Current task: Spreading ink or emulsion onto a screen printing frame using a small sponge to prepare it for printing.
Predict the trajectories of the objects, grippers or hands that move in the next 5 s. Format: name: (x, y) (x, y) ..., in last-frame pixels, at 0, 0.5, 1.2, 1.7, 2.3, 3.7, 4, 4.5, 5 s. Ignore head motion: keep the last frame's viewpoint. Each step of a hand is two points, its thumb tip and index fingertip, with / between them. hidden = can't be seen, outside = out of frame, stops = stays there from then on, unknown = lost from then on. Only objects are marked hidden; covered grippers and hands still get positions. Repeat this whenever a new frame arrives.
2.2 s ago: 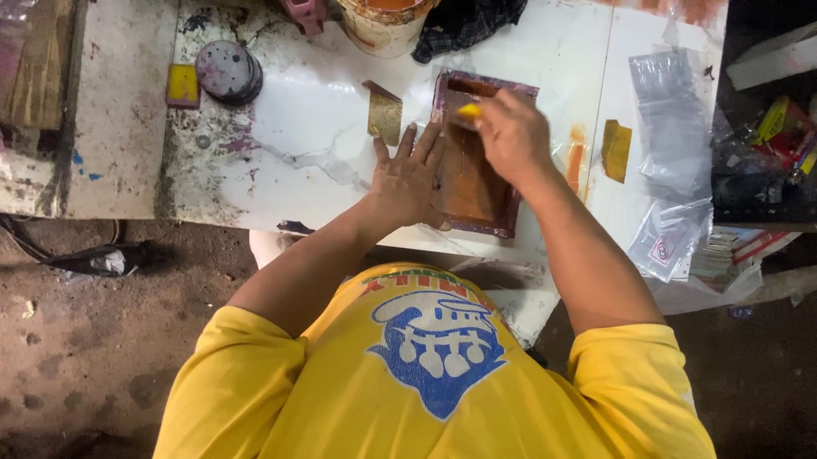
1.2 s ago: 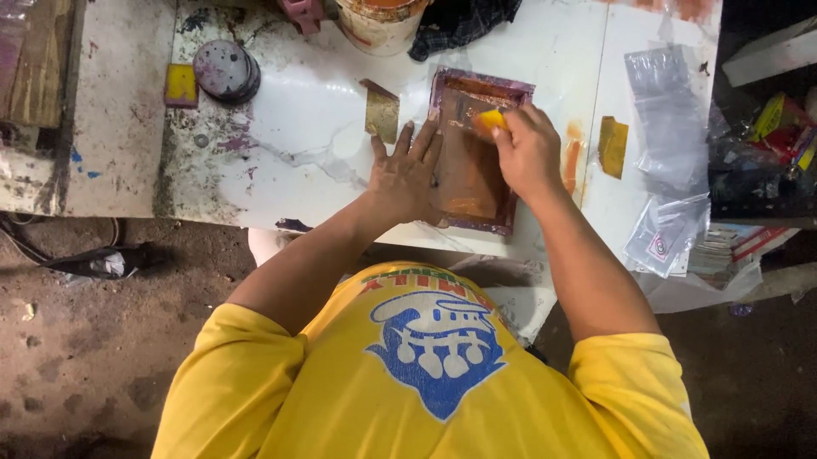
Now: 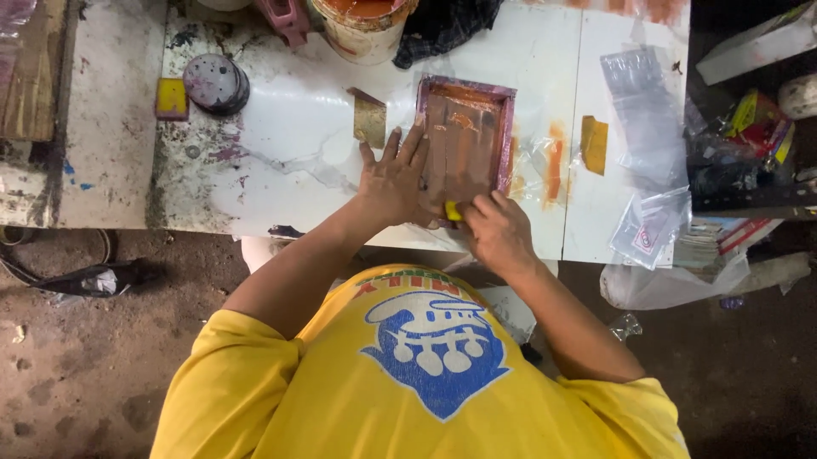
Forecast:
purple-edged screen printing frame: (462, 154) (461, 158) (461, 153) (454, 147) (388, 163) (402, 150) stops
ink-stained yellow sponge squeegee: (453, 210) (425, 203) stops
left hand: (434, 223)/(426, 141) (429, 223)/(398, 140) (419, 167)/(397, 161) (410, 162)/(393, 164) (342, 178)/(329, 186) (355, 165)/(345, 167) (360, 167)/(349, 169) stops
right hand: (458, 225)/(461, 216) (530, 225)/(540, 203) (545, 202)/(562, 187) (542, 201)/(561, 189) (542, 205)/(566, 190) (548, 202)/(572, 185) stops

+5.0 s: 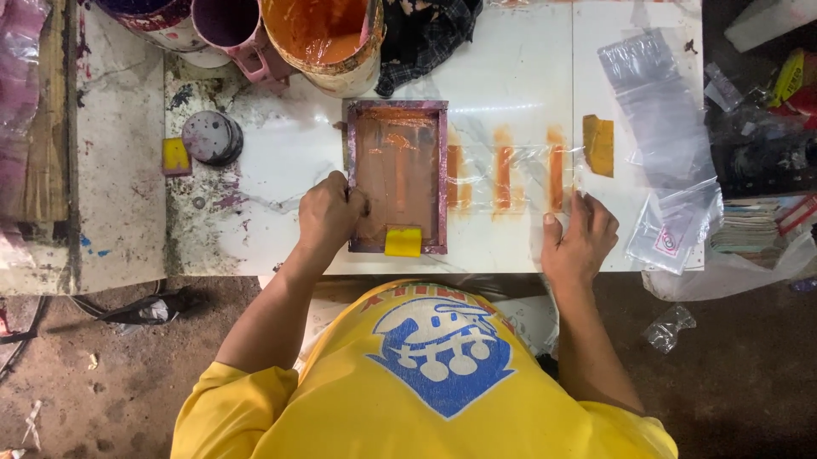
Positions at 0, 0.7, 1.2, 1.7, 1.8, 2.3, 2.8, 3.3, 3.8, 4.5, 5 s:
ink-stained yellow sponge squeegee: (403, 240) (403, 240) (403, 240) (403, 240) (403, 240) (403, 240) (403, 240) (403, 240) (403, 240) (381, 250) (390, 223)
left hand: (354, 196)/(345, 198) (355, 193)/(345, 196) (355, 194)/(344, 196) (354, 191)/(344, 195) (354, 192)/(345, 195) (354, 193)/(345, 196) (354, 191)/(342, 193) (350, 196)/(339, 190) (349, 200)/(342, 191) (353, 203)/(343, 185) (372, 218)/(356, 183)
right hand: (549, 215)/(572, 193) (548, 215)/(571, 194) (548, 213)/(572, 195) (547, 214)/(571, 194) (546, 214)/(571, 195) (546, 214)/(570, 195) (545, 215)/(570, 195) (544, 215)/(570, 194) (547, 215)/(574, 196) (410, 267)/(411, 232) (416, 224)/(414, 216)

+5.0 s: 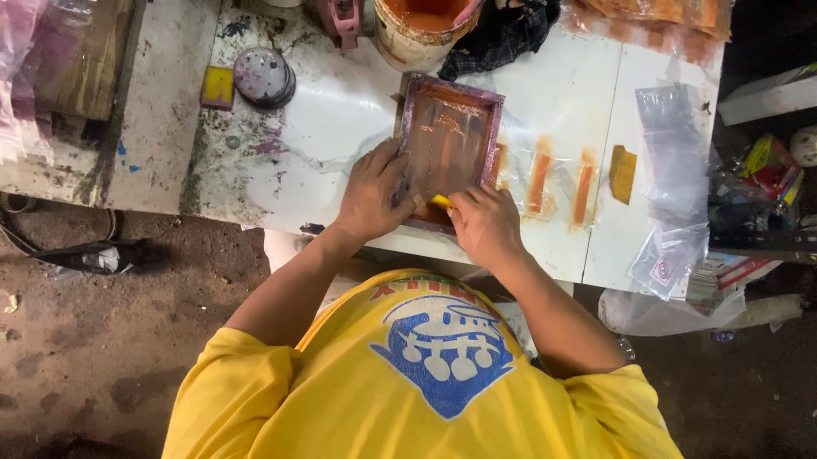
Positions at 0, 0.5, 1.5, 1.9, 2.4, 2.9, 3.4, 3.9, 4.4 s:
ink-stained yellow sponge squeegee: (442, 203) (446, 191) (447, 206) (463, 105) (466, 108) (467, 103) (445, 132) (434, 199) (457, 124)
left hand: (415, 196)/(408, 157) (424, 220)/(408, 151) (421, 230)/(407, 147) (421, 231)/(407, 146) (421, 230)/(405, 150) (422, 229)/(407, 143) stops
right hand: (452, 211)/(451, 203) (454, 197)/(455, 190) (455, 194)/(465, 202) (471, 105)/(475, 106) (467, 116)/(476, 110) (468, 117)/(479, 109) (450, 134)/(456, 144) (441, 209)/(443, 206) (461, 127)/(468, 129)

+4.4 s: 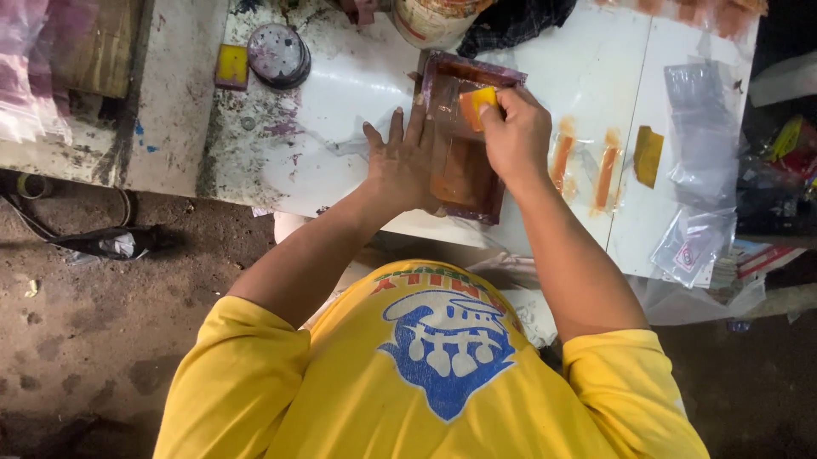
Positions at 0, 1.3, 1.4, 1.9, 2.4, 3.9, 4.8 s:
ink-stained yellow sponge squeegee: (479, 106) (443, 111) (439, 139) (434, 178) (435, 196) (475, 94) (452, 176)
left hand: (443, 216)/(428, 120) (443, 216)/(428, 115) (440, 215)/(427, 118) (439, 218)/(428, 122) (427, 217)/(427, 121) (428, 220)/(427, 118) (435, 215)/(427, 122)
right hand: (485, 109)/(491, 111) (451, 111)/(448, 112) (441, 144)/(452, 146) (449, 176)/(457, 182) (444, 196)/(454, 201) (477, 99)/(484, 104) (460, 183)/(468, 184)

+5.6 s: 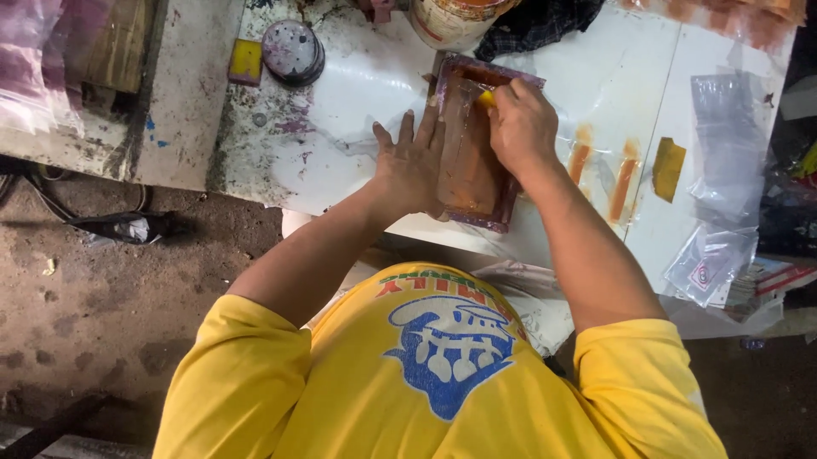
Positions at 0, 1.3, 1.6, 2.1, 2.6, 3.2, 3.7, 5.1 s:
ink-stained yellow sponge squeegee: (486, 98) (464, 187) (469, 155) (487, 106) (467, 90) (449, 194) (478, 151) (502, 85)
right hand: (496, 109)/(502, 113) (474, 196)/(474, 198) (463, 163)/(465, 157) (489, 115)/(493, 112) (478, 92)/(479, 97) (454, 194)/(471, 199) (476, 158)/(485, 161) (514, 92)/(517, 96)

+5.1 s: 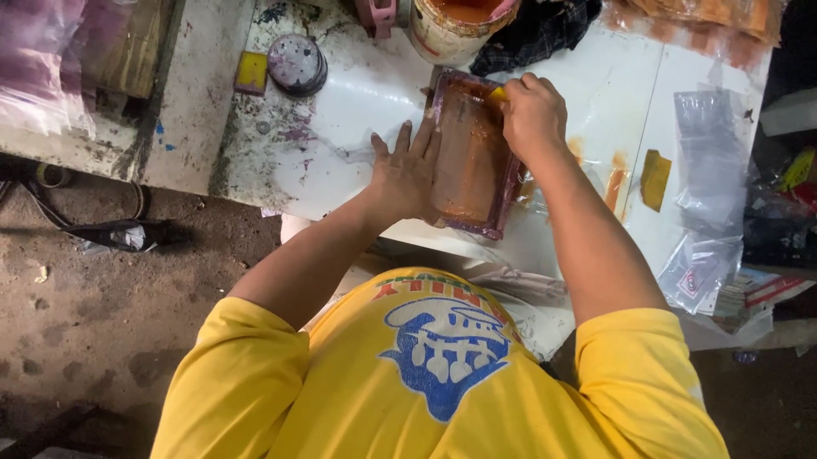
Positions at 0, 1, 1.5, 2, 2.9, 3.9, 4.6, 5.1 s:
ink-stained yellow sponge squeegee: (498, 96) (462, 191) (491, 117) (501, 100) (461, 188) (477, 157) (495, 105) (477, 98)
right hand: (510, 102)/(513, 106) (464, 198)/(474, 198) (494, 125)/(501, 124) (505, 109)/(513, 108) (468, 196)/(474, 198) (480, 166)/(482, 164) (497, 115)/(506, 114) (488, 102)/(489, 109)

